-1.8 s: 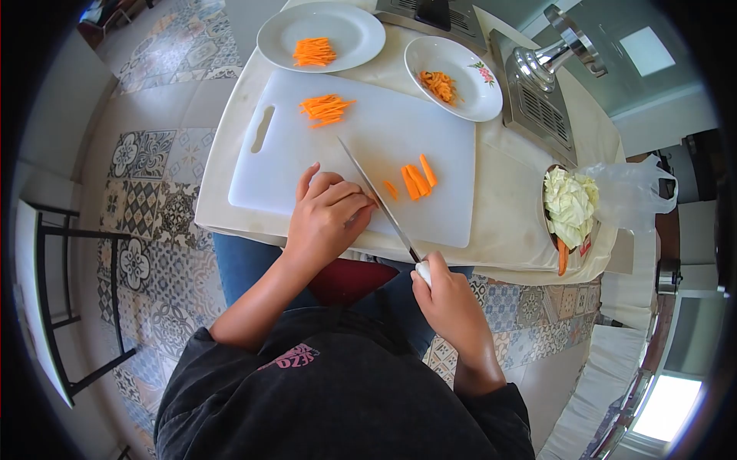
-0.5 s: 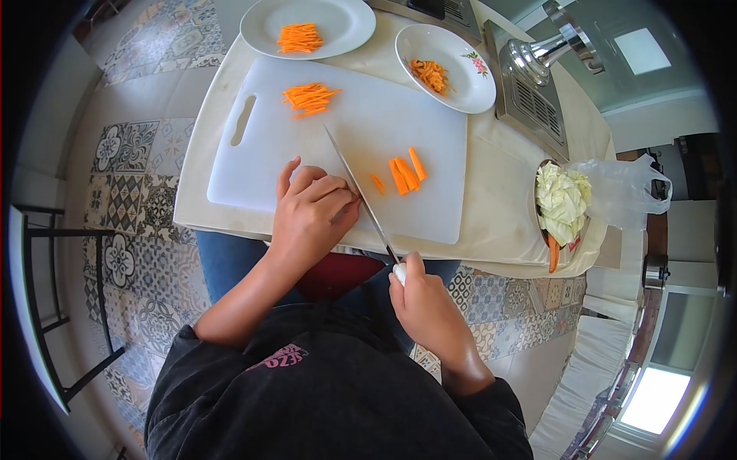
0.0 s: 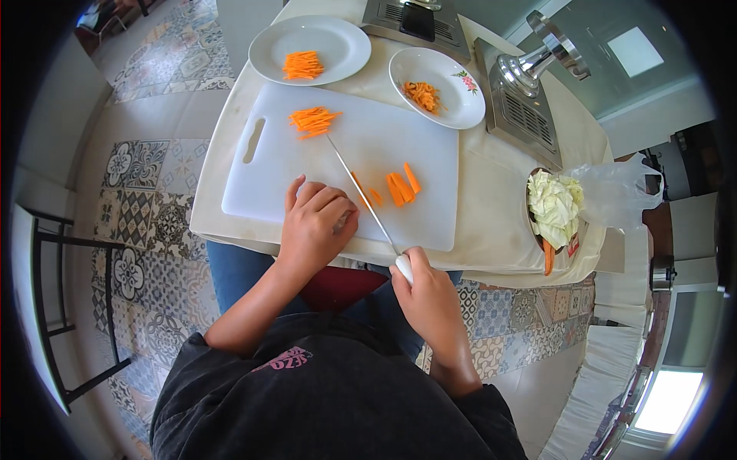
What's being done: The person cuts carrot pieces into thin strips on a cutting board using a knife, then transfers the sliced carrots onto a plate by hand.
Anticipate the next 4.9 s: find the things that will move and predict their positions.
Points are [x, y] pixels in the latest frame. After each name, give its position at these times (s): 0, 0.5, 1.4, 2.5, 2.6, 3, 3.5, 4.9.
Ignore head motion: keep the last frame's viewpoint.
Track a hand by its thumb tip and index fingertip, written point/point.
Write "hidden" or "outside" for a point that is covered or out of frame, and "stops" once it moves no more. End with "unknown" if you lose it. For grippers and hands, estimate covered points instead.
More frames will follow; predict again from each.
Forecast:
kitchen knife with white handle: [375, 217] [388, 205] [379, 198] [393, 219] [390, 225] [392, 250] [393, 248] [390, 235]
small carrot slice: [359, 206] [363, 201] [344, 181] [361, 184] [362, 185] [335, 178] [337, 200] [346, 205]
left hand: [348, 214]/[349, 210] [351, 211]/[352, 198] [336, 186]/[335, 183] [343, 183]/[345, 172] [353, 187]/[359, 177] [332, 178]/[321, 179] [330, 199]/[325, 198] [337, 228]/[342, 213]
right hand: [393, 267]/[407, 263] [404, 260]/[404, 272] [396, 249]/[399, 254] [417, 272]/[433, 255] [416, 275]/[431, 258] [436, 305]/[447, 287] [432, 305]/[435, 296] [425, 291]/[432, 282]

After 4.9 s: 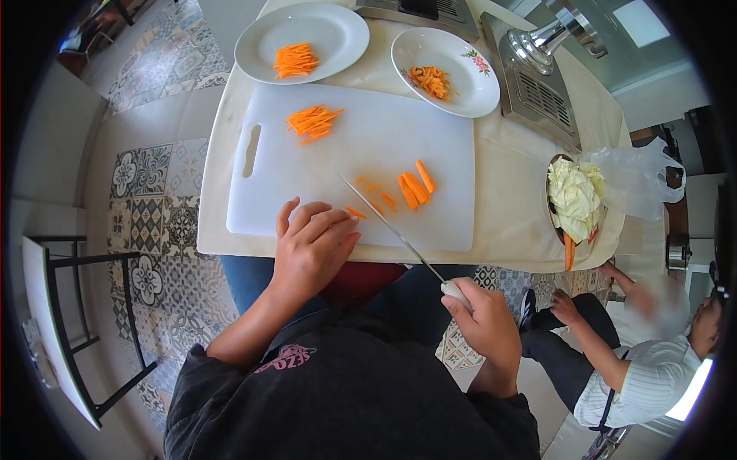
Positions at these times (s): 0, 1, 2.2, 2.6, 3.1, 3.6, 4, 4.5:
kitchen knife with white handle: [405, 242] [382, 239] [395, 237] [405, 252] [448, 250] [440, 240] [433, 236] [391, 194]
small carrot slice: [356, 213] [354, 213] [354, 211] [348, 188] [353, 187] hidden hidden hidden
bunch of thin carrot strips: hidden hidden hidden [365, 187] [365, 187] [358, 185] [356, 182] [311, 129]
left hand: [349, 237]/[353, 223] [347, 236]/[351, 224] [351, 220]/[349, 203] [349, 189]/[346, 185] [339, 191]/[349, 177] [348, 197]/[356, 180] [354, 189]/[354, 178] [311, 139]/[312, 132]
right hand: [443, 299]/[450, 288] [426, 295]/[440, 287] [427, 285]/[445, 269] [444, 300]/[462, 284] [480, 310]/[500, 291] [473, 296]/[492, 278] [468, 290]/[487, 274] [429, 249]/[445, 234]

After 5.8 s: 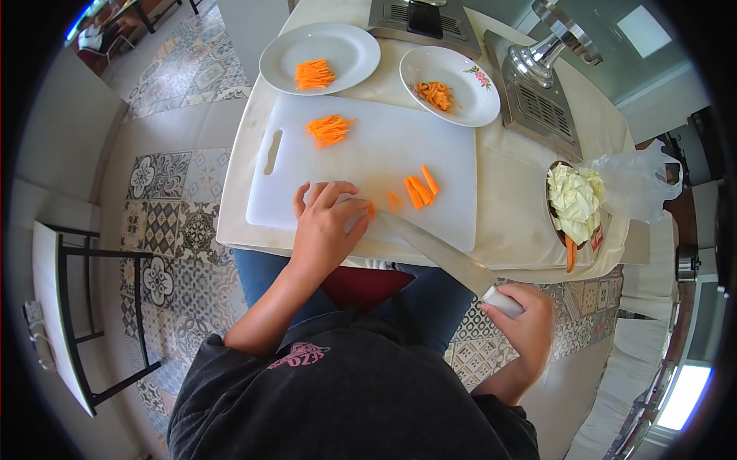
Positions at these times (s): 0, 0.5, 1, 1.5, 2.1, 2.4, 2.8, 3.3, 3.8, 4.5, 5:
kitchen knife with white handle: [447, 259] [447, 260] [416, 214] [448, 223] [467, 255] [465, 254] [463, 257] [442, 241] [406, 210] [473, 219] [463, 237]
thin carrot strips: [371, 209] [372, 211] [344, 154] [328, 138] hidden hidden hidden hidden hidden hidden hidden
thin carrot sliver: [394, 200] [394, 200] [394, 200] [394, 200] [393, 202] [396, 203] [395, 200] [379, 182] [336, 135] hidden hidden
left hand: [363, 219]/[364, 207] [368, 216]/[368, 207] [335, 162]/[337, 156] [323, 146]/[326, 143] [385, 214]/[384, 199] [388, 213]/[387, 201] [395, 205]/[386, 199] [369, 186]/[368, 182] [328, 137]/[327, 135] [396, 182]/[401, 174] [403, 200]/[411, 196]
right hand: [485, 309]/[501, 290] [480, 306]/[495, 289] [449, 264]/[465, 249] [478, 280]/[495, 267] [500, 306]/[515, 290] [496, 306]/[513, 288] [495, 305]/[511, 288] [474, 290]/[491, 272] [438, 266]/[456, 244] [488, 277]/[490, 273] [487, 296]/[483, 297]

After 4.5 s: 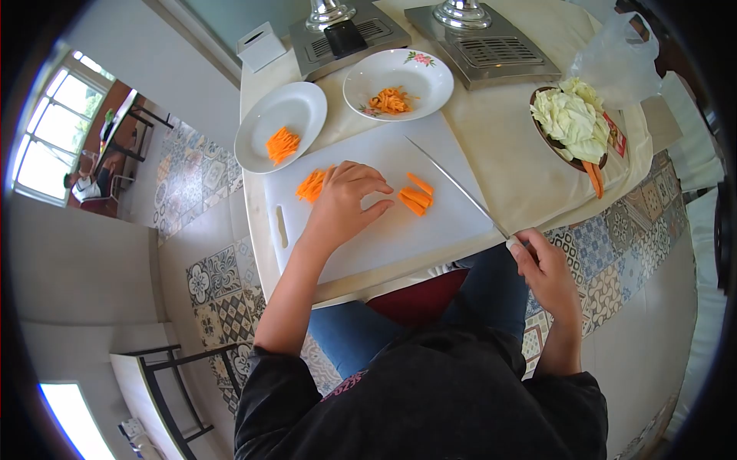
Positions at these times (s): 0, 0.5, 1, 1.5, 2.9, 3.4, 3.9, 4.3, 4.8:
kitchen knife with white handle: [472, 200] [472, 221] [447, 237] [436, 231] [411, 238] [413, 239] [400, 223] [407, 234] [410, 231]
thick carrot stick: [411, 205] [416, 208] [388, 224] [399, 226] [400, 225] [399, 225] [397, 224] stops
left hand: [386, 203]/[385, 195] [401, 215]/[405, 208] [378, 224]/[384, 219] [386, 230]/[392, 227] [391, 239]/[392, 237] stops
right hand: [512, 248]/[515, 242] [519, 267]/[519, 268] [493, 277]/[499, 277] [480, 277]/[490, 273] [443, 293]/[459, 290] [444, 294]/[462, 295] [433, 272]/[448, 273] [442, 284]/[457, 284] [446, 280]/[463, 278]

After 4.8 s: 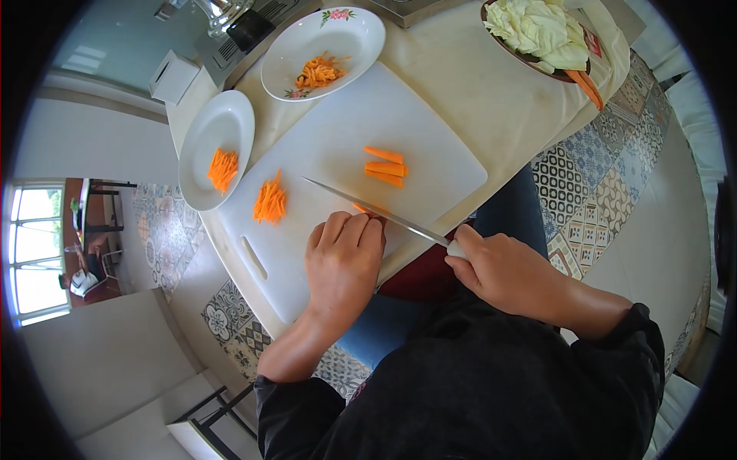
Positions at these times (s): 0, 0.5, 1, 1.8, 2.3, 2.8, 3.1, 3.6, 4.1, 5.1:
kitchen knife with white handle: [390, 217] [384, 220] [390, 224] [369, 213] [381, 218] [379, 204] [371, 223] [383, 239] [398, 243] [416, 232]
thick carrot stick: [367, 213] [369, 213] [374, 217] [373, 215] [384, 221] [368, 225] [347, 251] [346, 262] [346, 262] [347, 245]
left hand: [374, 234]/[371, 234] [372, 236]/[371, 236] [374, 236]/[372, 237] [374, 236]/[371, 239] [373, 232]/[370, 237] [360, 229]/[362, 226] [338, 255]/[341, 247] [358, 231]/[358, 226] [287, 229]/[284, 221] [362, 250]/[349, 247]
right hand: [452, 262]/[471, 251] [446, 268]/[465, 259] [452, 276]/[473, 269] [429, 254]/[446, 251] [446, 260]/[466, 252] [437, 250]/[455, 235] [429, 255]/[444, 234] [430, 262]/[443, 240] [459, 273]/[466, 248] [498, 262]/[496, 239]

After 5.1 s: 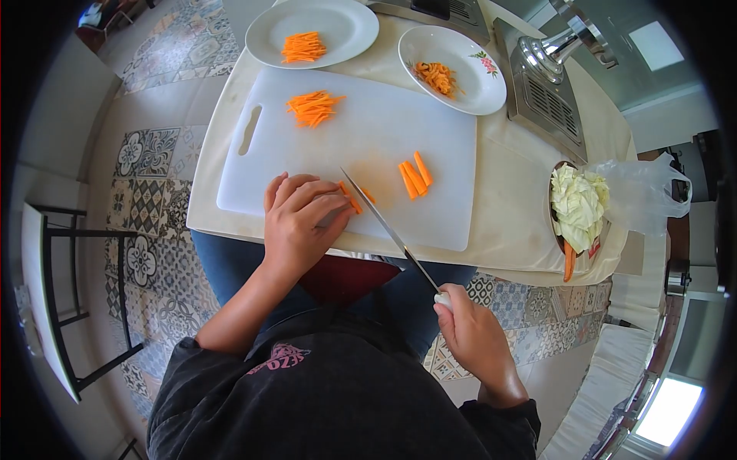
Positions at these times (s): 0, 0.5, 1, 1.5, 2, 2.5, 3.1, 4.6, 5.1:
kitchen knife with white handle: [396, 238] [387, 232] [381, 232] [380, 236] [366, 213] [382, 234] [387, 222] [414, 220] [411, 229]
right hand: [435, 308]/[445, 293] [424, 302]/[435, 285] [420, 304]/[431, 289] [413, 308]/[431, 302] [400, 280]/[421, 279] [411, 296]/[430, 295] [417, 279]/[437, 265] [445, 289]/[451, 283] [441, 289]/[448, 283]

